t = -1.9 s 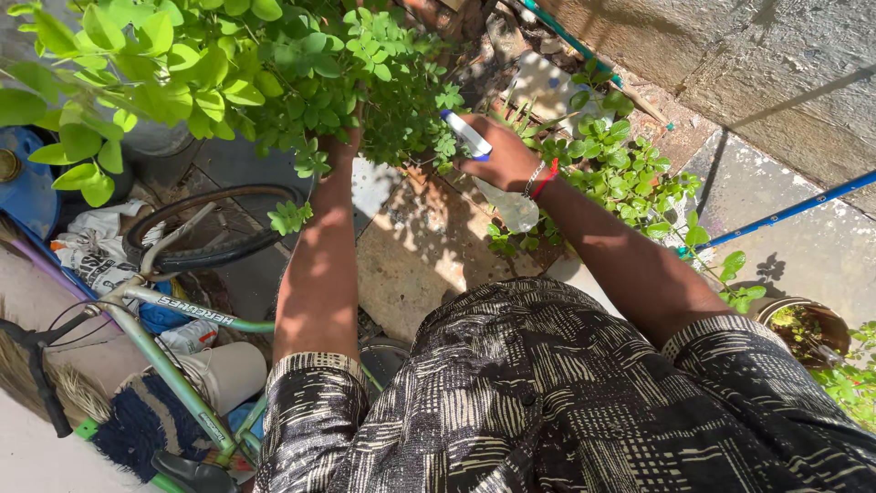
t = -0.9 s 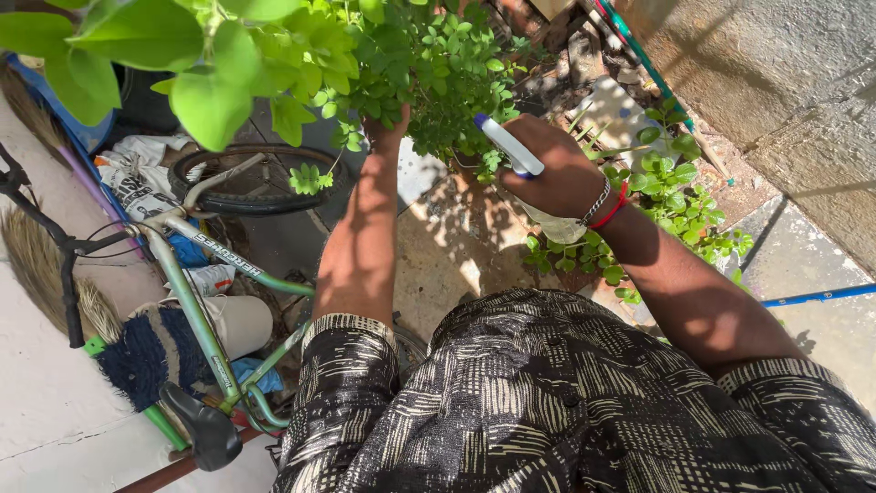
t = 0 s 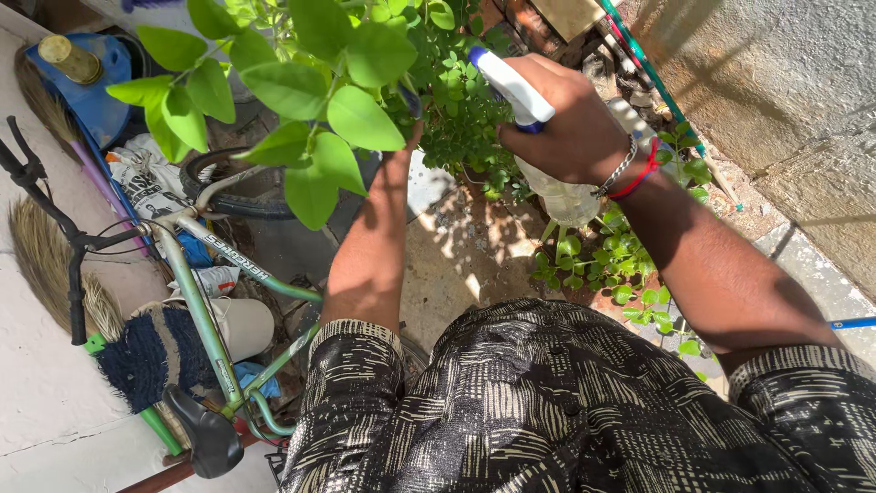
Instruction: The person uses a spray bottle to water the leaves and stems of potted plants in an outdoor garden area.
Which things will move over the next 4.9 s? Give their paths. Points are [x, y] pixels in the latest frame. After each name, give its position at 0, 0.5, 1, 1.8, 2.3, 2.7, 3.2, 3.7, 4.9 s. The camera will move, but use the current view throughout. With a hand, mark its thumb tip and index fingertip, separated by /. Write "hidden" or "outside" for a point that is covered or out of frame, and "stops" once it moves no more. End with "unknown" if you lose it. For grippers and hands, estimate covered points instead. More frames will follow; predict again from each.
clear spray bottle with white and blue trigger head: [550, 157] [592, 119] [611, 88] [565, 148] [549, 194] [551, 224] [555, 216] [543, 197] [547, 235]
left hand: [372, 88]/[389, 68] [359, 85]/[378, 61] [344, 99]/[364, 78] [371, 96]/[354, 73] [370, 84]/[353, 67] [366, 90]/[351, 75] [360, 89]/[345, 75] [369, 95]/[353, 79] [467, 134]/[458, 111]
right hand: [506, 130]/[497, 77] [547, 75]/[547, 47] [559, 43]/outside [522, 114]/[541, 87] [515, 162]/[523, 155] [517, 197]/[527, 180] [526, 184]/[539, 175] [511, 165]/[521, 158] [516, 207]/[526, 179]

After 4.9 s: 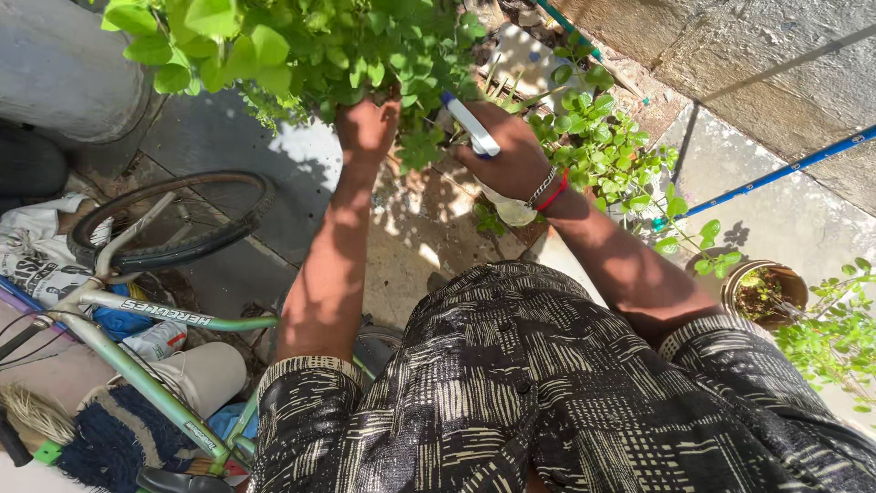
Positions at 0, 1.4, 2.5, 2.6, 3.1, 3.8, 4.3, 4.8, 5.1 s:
clear spray bottle with white and blue trigger head: [495, 175] [479, 197] [380, 159] [360, 152] [372, 154] [386, 134] [381, 130] [372, 122] [375, 126]
left hand: [389, 95]/[374, 72] [419, 127]/[407, 101] [366, 165]/[373, 130] [370, 187]/[374, 143] [388, 191]/[377, 157] [404, 175]/[398, 148] [396, 166]/[389, 141] [396, 160]/[392, 129] [400, 161]/[397, 135]
right hand: [457, 155]/[459, 122] [453, 173]/[465, 146] [357, 128]/[373, 115] [337, 122]/[352, 105] [338, 135]/[353, 115] [356, 126]/[371, 96] [349, 120]/[363, 100] [344, 116]/[350, 79] [345, 118]/[353, 91]

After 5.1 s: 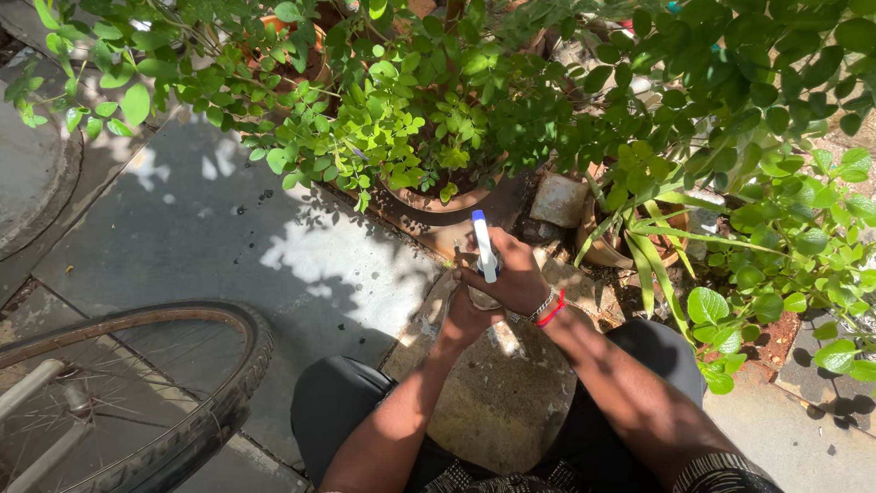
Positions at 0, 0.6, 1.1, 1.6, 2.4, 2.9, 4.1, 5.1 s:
clear spray bottle with white and blue trigger head: [486, 274] [490, 260] [484, 256] [485, 253] [490, 256] [490, 255] [495, 248] [504, 229]
left hand: [507, 310]/[498, 276] [513, 296]/[501, 275] [500, 299]/[496, 276] [497, 298]/[492, 270] [502, 290]/[497, 249] [506, 288]/[496, 249] [508, 282]/[494, 234] [507, 268]/[502, 225]
right hand: [462, 276]/[472, 240] [462, 256]/[473, 225] [466, 260]/[474, 214] [478, 251]/[477, 212] [485, 264]/[480, 208] [485, 265]/[482, 207] [493, 259]/[491, 212] [489, 251]/[497, 188]

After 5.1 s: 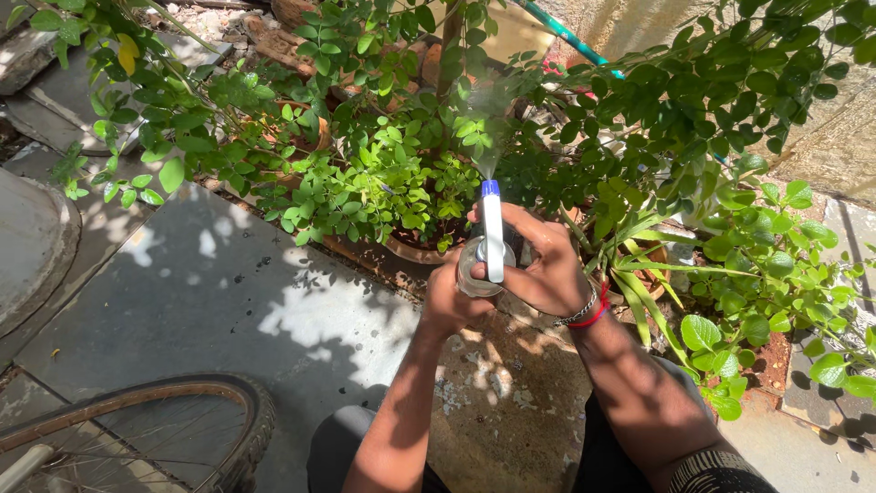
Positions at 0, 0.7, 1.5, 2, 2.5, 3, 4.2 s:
clear spray bottle with white and blue trigger head: [487, 256] [493, 226] [524, 170] [510, 190] [484, 265] [472, 368] [397, 377]
left hand: [493, 297]/[486, 257] [505, 277]/[497, 234] [536, 241]/[512, 185] [524, 260]/[509, 215] [518, 310]/[493, 288] [502, 400]/[490, 368] [436, 405]/[424, 386]
right hand: [475, 273]/[479, 214] [483, 232]/[488, 164] [512, 164]/[523, 89] [494, 177]/[489, 116] [472, 272]/[456, 218] [459, 387]/[440, 332] [374, 390]/[373, 324]

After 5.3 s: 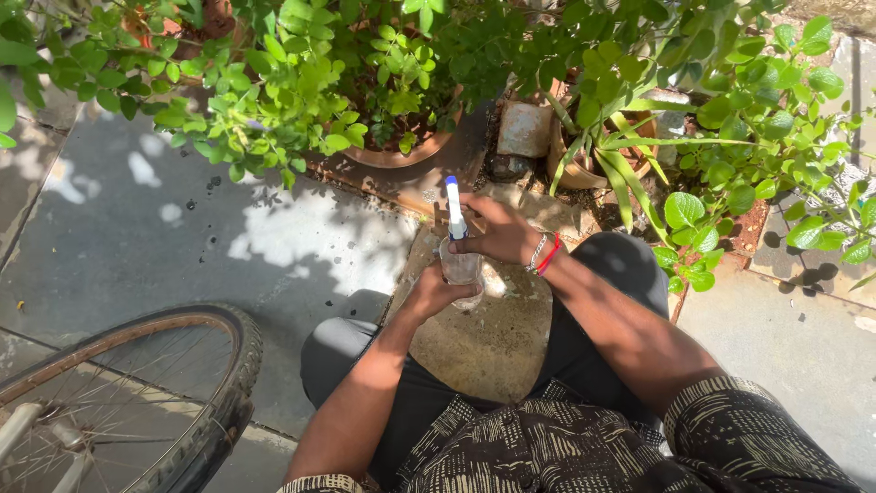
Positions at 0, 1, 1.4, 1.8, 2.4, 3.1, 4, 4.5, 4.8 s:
clear spray bottle with white and blue trigger head: [460, 249] [531, 236] [528, 230] [558, 240] [611, 251] [631, 270] [658, 275] [707, 272] [727, 265]
left hand: [477, 288]/[468, 266] [524, 274]/[518, 224] [511, 276]/[506, 236] [552, 270]/[544, 239] [587, 288]/[578, 249] [621, 309]/[620, 277] [634, 315]/[620, 269] [676, 318]/[667, 261] [709, 305]/[695, 268]
right hand: [452, 249]/[450, 202] [540, 260]/[547, 211] [542, 235]/[560, 188] [563, 249]/[593, 184] [630, 226]/[647, 190] [628, 251]/[645, 229] [663, 255]/[690, 225] [730, 259]/[756, 240] [732, 256]/[760, 234]

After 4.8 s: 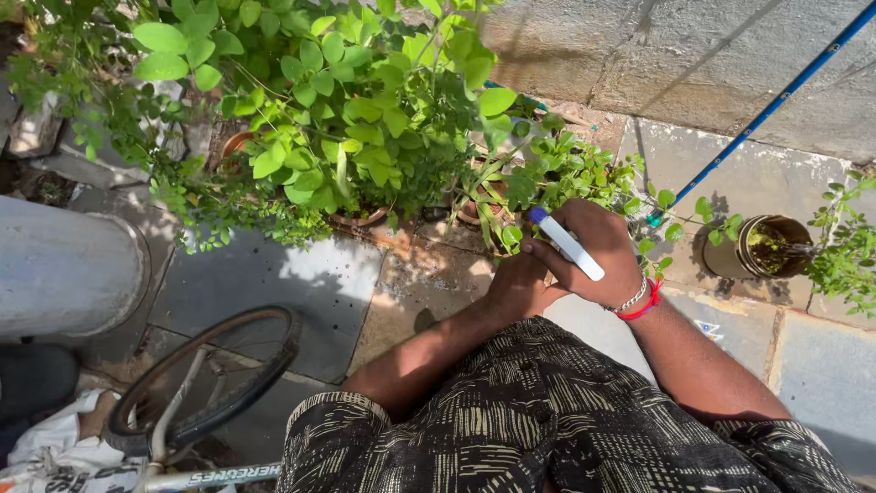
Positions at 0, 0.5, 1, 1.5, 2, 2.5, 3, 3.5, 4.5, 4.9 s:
clear spray bottle with white and blue trigger head: [558, 256] [583, 241] [569, 245] [511, 259] [468, 251] [454, 256] [412, 224] [325, 188] [278, 161] [265, 153]
left hand: [569, 291]/[559, 259] [612, 287]/[578, 246] [607, 293]/[566, 250] [555, 298]/[536, 272] [509, 276]/[479, 251] [494, 282]/[472, 253] [458, 261]/[434, 227] [369, 236]/[351, 195] [322, 204]/[313, 174] [308, 197]/[295, 156]
right hand: [527, 249]/[547, 230] [553, 242]/[561, 227] [534, 254]/[552, 233] [475, 270]/[483, 232] [445, 273]/[436, 217] [427, 280]/[425, 232] [391, 243]/[373, 181] [294, 194]/[292, 131] [234, 163]/[231, 99] [224, 156]/[223, 87]

